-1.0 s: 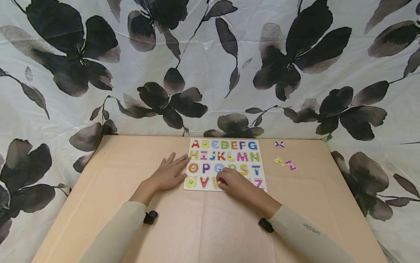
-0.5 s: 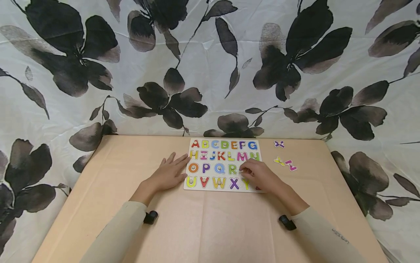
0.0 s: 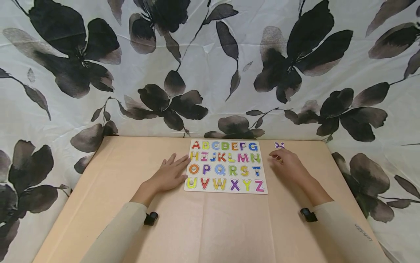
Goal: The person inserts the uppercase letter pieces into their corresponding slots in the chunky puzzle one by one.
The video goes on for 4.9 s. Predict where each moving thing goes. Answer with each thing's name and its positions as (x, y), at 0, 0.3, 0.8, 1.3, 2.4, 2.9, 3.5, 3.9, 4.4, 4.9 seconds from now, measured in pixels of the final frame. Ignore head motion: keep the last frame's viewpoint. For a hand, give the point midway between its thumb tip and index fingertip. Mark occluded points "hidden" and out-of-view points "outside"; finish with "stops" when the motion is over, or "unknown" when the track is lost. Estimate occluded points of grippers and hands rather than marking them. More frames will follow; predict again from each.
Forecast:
purple letter X piece: (280, 145) (279, 145) (278, 146) (278, 148) (243, 173) (235, 184) stops
right hand: (271, 158) (279, 146) (278, 146) (279, 148) (242, 175) (234, 185) (232, 186) (247, 179) (275, 165) (280, 164)

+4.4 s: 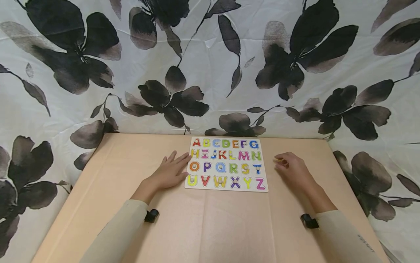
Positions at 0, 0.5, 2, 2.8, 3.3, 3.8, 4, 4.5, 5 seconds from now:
yellow letter Y piece: (280, 161) (280, 161) (249, 181) stops
pink letter Z piece: (293, 166) (293, 166) (293, 166) (293, 166) (292, 164) (291, 162) (291, 162) (287, 163) (271, 170)
right hand: (276, 163) (281, 162) (250, 182) (248, 184) (274, 168) (290, 165) (292, 165) (288, 163) (271, 169)

